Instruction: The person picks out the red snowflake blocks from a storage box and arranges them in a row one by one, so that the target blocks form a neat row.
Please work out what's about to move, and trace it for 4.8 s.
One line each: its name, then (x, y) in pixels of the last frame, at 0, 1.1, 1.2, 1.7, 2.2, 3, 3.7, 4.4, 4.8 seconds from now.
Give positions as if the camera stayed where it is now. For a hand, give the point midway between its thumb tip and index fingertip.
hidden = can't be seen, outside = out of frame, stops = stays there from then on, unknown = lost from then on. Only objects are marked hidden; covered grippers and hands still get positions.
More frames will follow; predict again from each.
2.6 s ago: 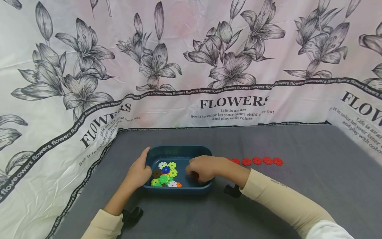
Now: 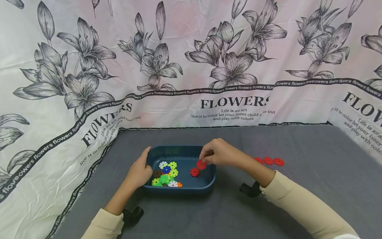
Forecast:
red snowflake block: (201, 165) (229, 168) (234, 168) (258, 163) (281, 161) (290, 161) stops
right hand: (205, 161) (233, 163) (238, 163) (262, 160) (283, 159) (292, 159) (290, 158) (253, 159) (220, 161)

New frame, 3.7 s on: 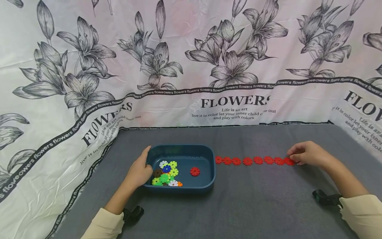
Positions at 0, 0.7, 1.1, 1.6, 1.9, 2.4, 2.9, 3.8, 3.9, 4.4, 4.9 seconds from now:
red snowflake block: (195, 171) (195, 171) (195, 171) (195, 171) (195, 175) (195, 180) (192, 175) (190, 176) (190, 176) (190, 174) (195, 168)
right hand: (290, 157) (253, 158) (221, 161) (193, 178) (194, 183) (196, 183) (195, 177) (193, 172) (193, 172) (194, 170) (200, 165)

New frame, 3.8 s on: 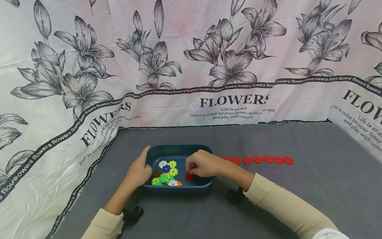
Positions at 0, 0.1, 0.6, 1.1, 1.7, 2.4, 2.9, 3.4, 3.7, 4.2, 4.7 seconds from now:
red snowflake block: (190, 175) (190, 175) (190, 173) (194, 168) (208, 160) (235, 156) (251, 157) (266, 156) (275, 156) (292, 158) (300, 160)
right hand: (192, 172) (192, 171) (193, 170) (200, 165) (213, 157) (241, 153) (257, 154) (271, 153) (280, 153) (296, 155) (304, 157)

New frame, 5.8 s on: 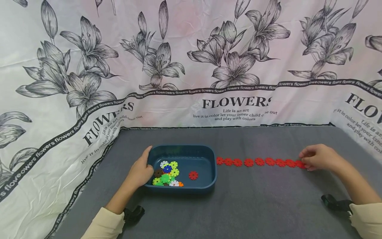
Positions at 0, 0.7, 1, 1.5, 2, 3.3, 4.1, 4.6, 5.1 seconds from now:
red snowflake block: (193, 175) (193, 175) (193, 175) (193, 175) (192, 175) (192, 177) (190, 174) (192, 171) (196, 167)
right hand: (302, 160) (248, 160) (225, 164) (202, 175) (197, 176) (195, 173) (195, 169) (197, 167) (202, 163)

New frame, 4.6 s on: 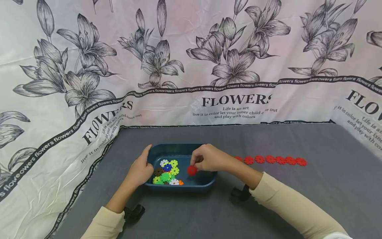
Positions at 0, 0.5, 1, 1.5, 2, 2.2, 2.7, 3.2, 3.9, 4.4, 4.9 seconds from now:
red snowflake block: (192, 170) (196, 165) (208, 160) (222, 156) (232, 158) (240, 158) (262, 158) (284, 158) (306, 159) (309, 160) (312, 161)
right hand: (197, 166) (202, 162) (213, 157) (227, 152) (239, 155) (246, 155) (268, 155) (288, 155) (310, 157) unknown

